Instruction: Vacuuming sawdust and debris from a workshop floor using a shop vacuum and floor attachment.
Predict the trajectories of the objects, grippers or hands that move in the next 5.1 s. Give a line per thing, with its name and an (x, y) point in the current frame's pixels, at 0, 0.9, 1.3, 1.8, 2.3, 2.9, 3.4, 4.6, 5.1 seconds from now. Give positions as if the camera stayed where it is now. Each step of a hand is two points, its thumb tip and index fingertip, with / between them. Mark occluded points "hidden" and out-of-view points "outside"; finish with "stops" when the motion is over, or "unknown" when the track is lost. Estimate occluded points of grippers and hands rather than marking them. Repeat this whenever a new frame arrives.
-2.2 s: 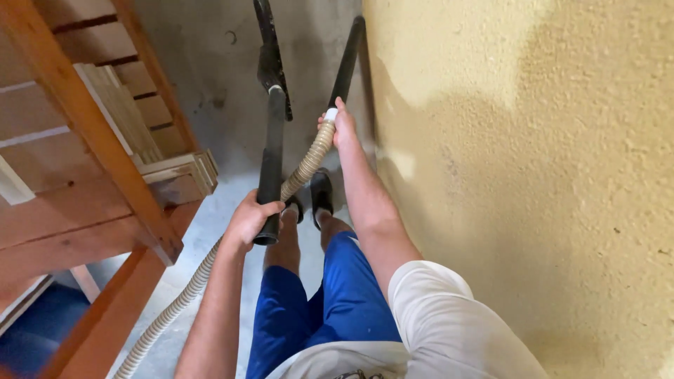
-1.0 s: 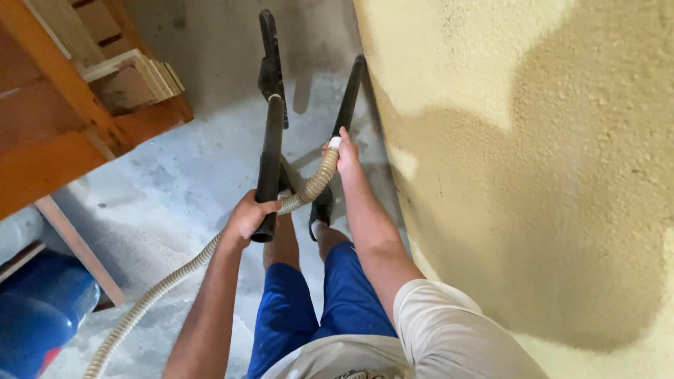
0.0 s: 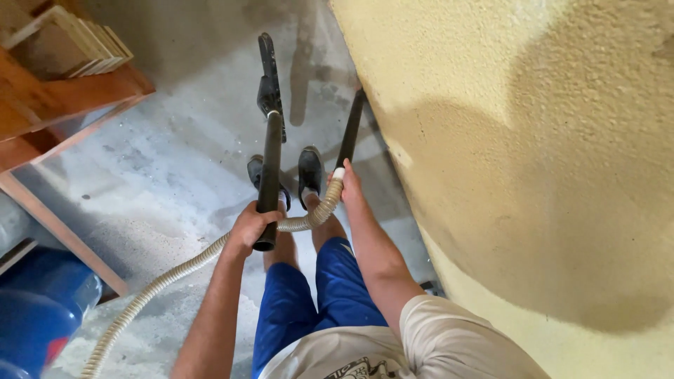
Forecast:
black floor nozzle with tube: (273, 133) (246, 126) (214, 79) (197, 11) outside outside outside outside outside
black vacuum wand tube: (351, 128) (328, 71) (310, 35) outside outside outside outside outside outside
beige ribbed vacuum hose: (190, 265) (183, 275) (162, 233) (160, 198) (154, 171) (133, 116) (103, 32) (106, 14) (93, 0)
left hand: (289, 214)/(274, 209) (263, 210)/(256, 207) (240, 176)/(233, 173) (236, 110)/(233, 118) (209, 40)/(207, 52) outside outside outside outside
right hand: (345, 158)/(338, 169) (312, 99)/(321, 114) (296, 66)/(310, 86) outside/(271, 1) outside outside outside outside outside

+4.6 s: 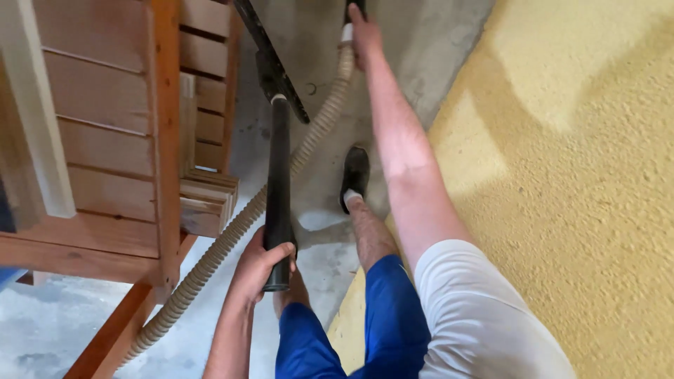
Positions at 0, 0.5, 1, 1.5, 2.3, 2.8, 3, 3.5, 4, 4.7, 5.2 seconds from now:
black floor nozzle with tube: (280, 124) (267, 115) (268, 124) (270, 202) (247, 316) (218, 355) (202, 354) outside outside outside outside
black vacuum wand tube: (355, 6) (336, 2) (324, 24) (284, 116) (297, 255) (263, 255) (237, 258) (242, 282) outside outside outside
beige ribbed vacuum hose: (237, 228) (237, 225) (215, 252) (209, 274) (191, 335) (120, 371) (105, 362) (83, 330) outside outside outside
left hand: (292, 245)/(286, 233) (282, 236)/(278, 225) (281, 247)/(277, 237) (286, 304)/(280, 289) outside/(244, 364) outside outside outside outside outside outside
right hand: (351, 6)/(348, 14) outside (327, 57)/(334, 59) (284, 171)/(305, 166) (291, 296)/(306, 287) (263, 290)/(278, 278) (239, 295)/(255, 280) (237, 314)/(253, 303) outside outside outside

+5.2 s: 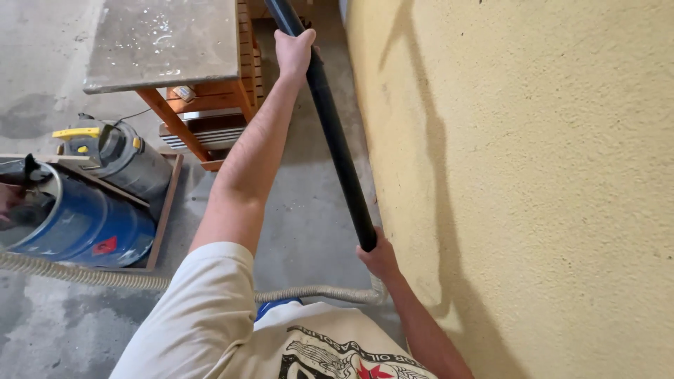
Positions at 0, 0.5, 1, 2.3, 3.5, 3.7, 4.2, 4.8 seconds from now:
black floor nozzle with tube: (284, 16) (284, 40) (278, 55) (334, 98) (354, 183) (354, 183) (346, 134) (326, 59)
black vacuum wand tube: (340, 156) (328, 168) (319, 166) (341, 167) (366, 252) (367, 249) (355, 185) (339, 101)
beige ribbed vacuum hose: (147, 282) (125, 267) (106, 270) (131, 274) (229, 259) (234, 254) (237, 241) (239, 166)
left hand: (312, 35)/(298, 33) (306, 56)/(296, 53) (298, 60)/(290, 64) (346, 100)/(337, 99) (387, 320)/(379, 327) (387, 311)/(380, 317) (369, 228)/(362, 236) (356, 143)/(346, 138)
right hand: (360, 248)/(368, 231) (338, 261)/(344, 244) (327, 258)/(337, 247) (328, 226)/(344, 218) (363, 286)/(374, 287) (366, 277)/(376, 278) (353, 210)/(364, 212) (337, 120)/(346, 124)

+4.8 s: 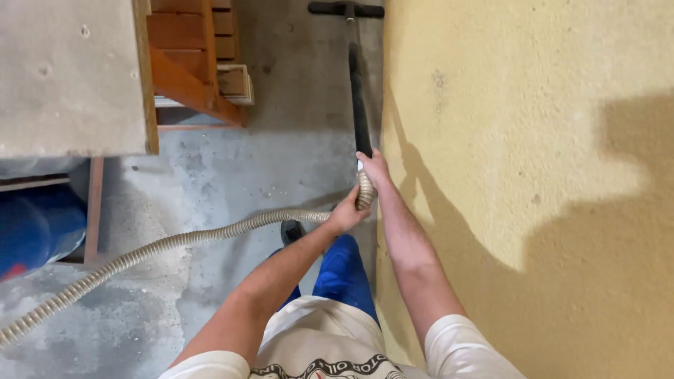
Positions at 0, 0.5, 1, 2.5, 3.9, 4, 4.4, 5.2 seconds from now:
black floor nozzle with tube: (352, 26) outside outside outside (263, 64) (270, 91) (286, 213) (218, 357)
black vacuum wand tube: (360, 116) outside outside outside (288, 152) (293, 180) (301, 281) outside
beige ribbed vacuum hose: (190, 238) (251, 151) (260, 81) (226, 108) (124, 289) (123, 311) (115, 362) outside
left hand: (374, 212)/(361, 184) (375, 93)/(366, 73) (373, 28)/(364, 14) (298, 75)/(283, 60) (315, 256)/(307, 240) (315, 283)/(308, 261) (304, 360)/(308, 361) outside
right hand: (351, 154)/(363, 150) (361, 35)/(375, 32) outside (284, 29)/(298, 21) (289, 194)/(304, 182) (288, 222)/(304, 207) (300, 303)/(314, 286) outside

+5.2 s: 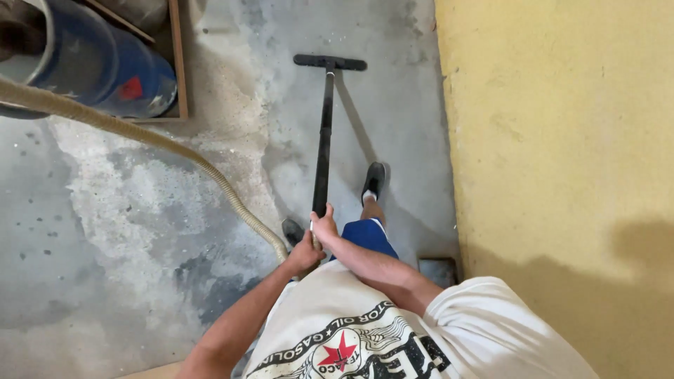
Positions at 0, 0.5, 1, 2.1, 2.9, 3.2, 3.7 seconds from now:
black floor nozzle with tube: (329, 84) (351, 134) (361, 48) (98, 184) (83, 128) (48, 147) (24, 198)
black vacuum wand tube: (321, 177) (304, 198) (313, 104) (48, 185) (15, 117) (5, 142) outside
beige ribbed vacuum hose: (179, 149) (121, 162) (125, 86) outside outside outside (3, 74)
left hand: (330, 256)/(316, 237) (269, 270)/(266, 236) (273, 155)/(273, 137) outside outside outside outside
right hand: (311, 212)/(326, 205) (278, 221)/(285, 227) (279, 125)/(299, 133) (36, 158)/(45, 173) (72, 116)/(96, 142) (138, 112)/(150, 120) (121, 83)/(137, 90)

